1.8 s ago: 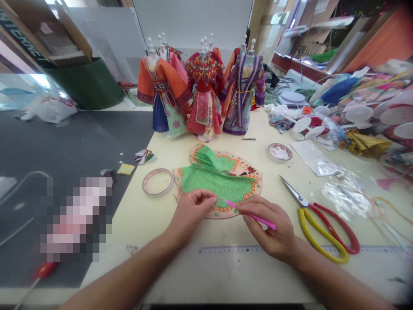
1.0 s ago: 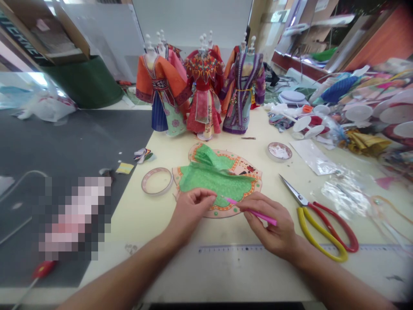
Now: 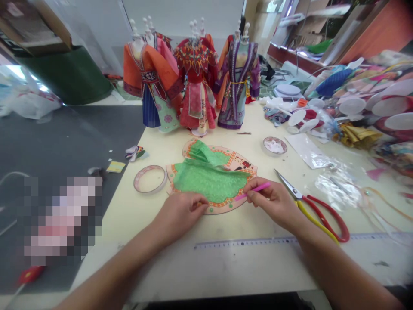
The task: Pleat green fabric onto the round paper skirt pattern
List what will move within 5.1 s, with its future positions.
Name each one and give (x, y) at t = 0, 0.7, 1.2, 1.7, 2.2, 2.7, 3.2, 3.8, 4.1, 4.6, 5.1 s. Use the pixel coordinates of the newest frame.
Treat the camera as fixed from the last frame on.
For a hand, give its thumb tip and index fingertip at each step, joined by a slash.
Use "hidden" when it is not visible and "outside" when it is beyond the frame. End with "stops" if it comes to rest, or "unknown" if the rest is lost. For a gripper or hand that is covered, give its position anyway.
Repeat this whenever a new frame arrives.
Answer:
pink craft pick tool: (252, 191) (252, 193) (251, 194) (256, 190) (257, 188) (257, 187) (255, 187) (262, 181) (267, 157) (255, 146) (256, 159)
left hand: (207, 206)/(210, 210) (218, 218)/(226, 211) (229, 220)/(232, 206) (228, 221)/(229, 207) (227, 218)/(228, 209) (226, 216)/(230, 207) (224, 211)/(225, 215) (222, 213)/(218, 219) (225, 214)/(220, 219) (222, 213)/(220, 219) (217, 202)/(220, 204)
right hand: (249, 194)/(246, 197) (247, 196)/(243, 200) (249, 198)/(243, 200) (252, 192)/(249, 195) (252, 191)/(249, 195) (253, 189)/(248, 193) (251, 188)/(247, 188) (260, 182)/(253, 180) (264, 159)/(256, 155) (251, 147)/(246, 143) (265, 157)/(256, 158)

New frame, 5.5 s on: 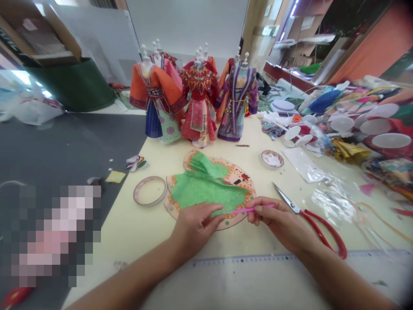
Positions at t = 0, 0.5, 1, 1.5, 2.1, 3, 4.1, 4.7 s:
pink craft pick tool: (254, 208) (250, 211) (257, 210) (256, 222) (252, 226) (249, 231) (255, 235) (264, 224)
left hand: (221, 215)/(222, 208) (220, 216)/(221, 218) (222, 211)/(217, 215) (216, 203)/(220, 205) (217, 207)/(222, 205) (218, 220)/(223, 219) stops
right hand: (254, 208)/(248, 210) (250, 209)/(243, 209) (255, 210)/(247, 206) (257, 226)/(246, 217) (256, 230)/(243, 222) (252, 234)/(241, 229) (260, 240)/(248, 238) (264, 230)/(257, 225)

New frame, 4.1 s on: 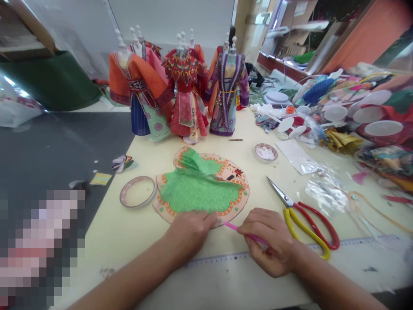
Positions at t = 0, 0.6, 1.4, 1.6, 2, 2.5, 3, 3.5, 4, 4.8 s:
pink craft pick tool: (247, 233) (255, 221) (245, 192) (244, 189) (251, 179) (223, 161) (264, 193) (254, 179) (239, 165) (272, 193)
green round skirt with patterned border: (202, 185) (202, 185) (203, 185) (200, 186) (198, 184) (197, 183) (220, 196) (220, 206) (223, 201) (223, 198)
left hand: (211, 222)/(215, 217) (212, 220)/(216, 217) (185, 199)/(184, 196) (179, 192)/(176, 196) (195, 202)/(194, 200) (205, 216)/(202, 222) (199, 225)/(197, 232) (190, 229)/(190, 235) (180, 199)/(181, 203) (211, 236)/(224, 230)
right hand: (252, 238)/(239, 236) (256, 227)/(248, 222) (249, 207)/(238, 196) (250, 205)/(239, 195) (254, 199)/(245, 186) (223, 172)/(221, 169) (266, 201)/(265, 203) (258, 195)/(254, 190) (241, 175)/(236, 173) (284, 202)/(276, 188)

